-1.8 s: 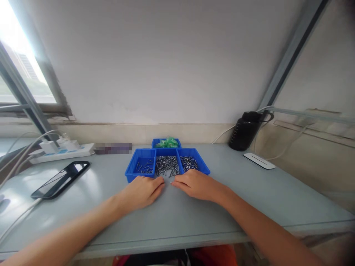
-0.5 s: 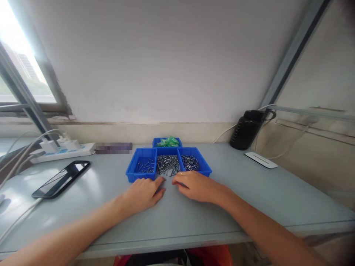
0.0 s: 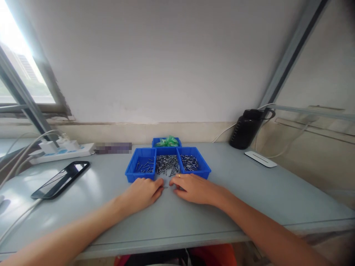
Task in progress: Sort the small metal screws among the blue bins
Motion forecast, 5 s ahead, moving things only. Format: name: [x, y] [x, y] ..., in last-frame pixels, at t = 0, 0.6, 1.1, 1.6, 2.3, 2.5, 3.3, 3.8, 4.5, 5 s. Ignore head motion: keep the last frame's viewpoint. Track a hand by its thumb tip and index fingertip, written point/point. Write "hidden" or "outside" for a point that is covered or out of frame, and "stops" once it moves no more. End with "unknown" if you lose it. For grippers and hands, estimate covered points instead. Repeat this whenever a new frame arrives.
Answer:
left hand: [162, 188]/[160, 188] [164, 191]/[162, 192] [166, 193]/[164, 196] [165, 193]/[164, 196] [163, 197]/[162, 197] [163, 197]/[162, 197] [165, 190]/[165, 188] [165, 190]/[167, 189] [166, 187]/[169, 181] [168, 191]/[172, 187]
right hand: [177, 189]/[171, 187] [176, 188]/[177, 192] [176, 191]/[180, 195] [173, 192]/[177, 197] [171, 195]/[174, 196] [171, 195]/[173, 198] [176, 188]/[180, 193] [176, 187]/[179, 191] [174, 186]/[176, 192] [174, 187]/[175, 192]

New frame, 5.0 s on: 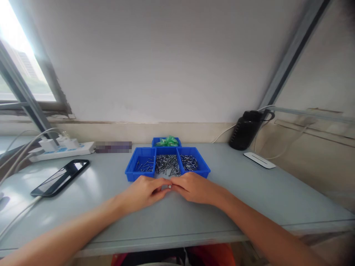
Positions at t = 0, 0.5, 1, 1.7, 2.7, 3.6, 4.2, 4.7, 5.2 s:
small metal screw: hidden hidden hidden hidden hidden hidden [166, 175] [168, 191] [166, 184]
left hand: [167, 190]/[171, 186] [164, 187]/[163, 188] [164, 192]/[162, 194] [166, 188]/[167, 187] [165, 189]/[165, 193] [164, 205]/[153, 206] [163, 197]/[155, 201] [162, 194]/[158, 200] [164, 188]/[166, 190]
right hand: [173, 186]/[174, 191] [174, 185]/[176, 191] [172, 187]/[173, 189] [171, 187]/[172, 192] [172, 188]/[176, 192] [166, 172]/[164, 173] [171, 175]/[169, 176] [173, 190]/[171, 193] [170, 184]/[173, 191]

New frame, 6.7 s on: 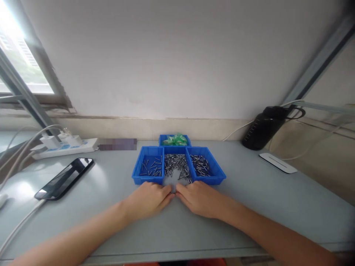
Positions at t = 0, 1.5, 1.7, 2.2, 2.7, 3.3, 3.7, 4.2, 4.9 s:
left hand: [172, 194]/[164, 197] [173, 198]/[165, 199] [173, 197]/[167, 199] [174, 197]/[167, 199] [174, 196]/[170, 197] [177, 201]/[178, 199] [173, 196]/[172, 196] [173, 197]/[168, 199] [175, 196]/[176, 193]
right hand: [178, 193]/[183, 195] [182, 194]/[185, 198] [184, 197]/[187, 200] [184, 197]/[190, 201] [185, 196]/[188, 201] [183, 197]/[187, 202] [181, 198]/[186, 199] [184, 196]/[190, 200] [183, 194]/[188, 198]

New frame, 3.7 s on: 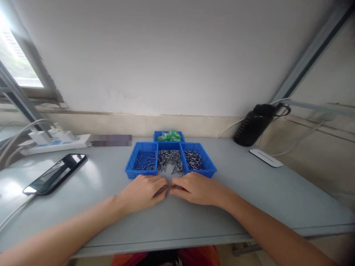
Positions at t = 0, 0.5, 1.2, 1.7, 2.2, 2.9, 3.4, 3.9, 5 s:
right hand: [173, 191]/[178, 193] [176, 189]/[181, 193] [174, 187]/[180, 192] [174, 188]/[180, 192] [177, 187]/[178, 190] [175, 187]/[179, 192] [175, 186]/[177, 188] [177, 184]/[176, 187] [174, 189]/[177, 194]

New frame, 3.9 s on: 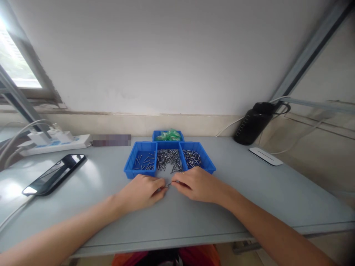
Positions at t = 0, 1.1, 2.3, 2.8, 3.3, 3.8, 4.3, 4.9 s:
left hand: [164, 189]/[159, 193] [166, 191]/[169, 187] [166, 192]/[167, 188] [165, 191]/[165, 190] [167, 192]/[172, 188] [165, 187]/[163, 189] [165, 186]/[163, 186] [167, 194]/[173, 190]
right hand: [176, 184]/[175, 186] [173, 189]/[176, 193] [175, 190]/[181, 195] [175, 192]/[175, 192] [173, 192]/[179, 199] [177, 185]/[181, 191] [176, 184]/[177, 189] [174, 189]/[178, 195]

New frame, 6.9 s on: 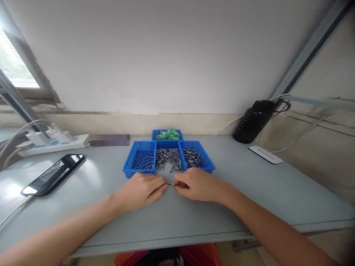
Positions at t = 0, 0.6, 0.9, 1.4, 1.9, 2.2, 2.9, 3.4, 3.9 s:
small metal screw: [171, 185] [175, 182] [172, 182] [170, 180] [171, 182] [171, 181] [171, 181] [173, 178] [170, 174]
right hand: [179, 187]/[185, 189] [180, 184]/[180, 186] [179, 181]/[181, 187] [178, 182]/[181, 188] [177, 183]/[181, 191] [176, 180]/[183, 189] [177, 177]/[182, 183] [177, 180]/[176, 181] [187, 178]/[172, 182]

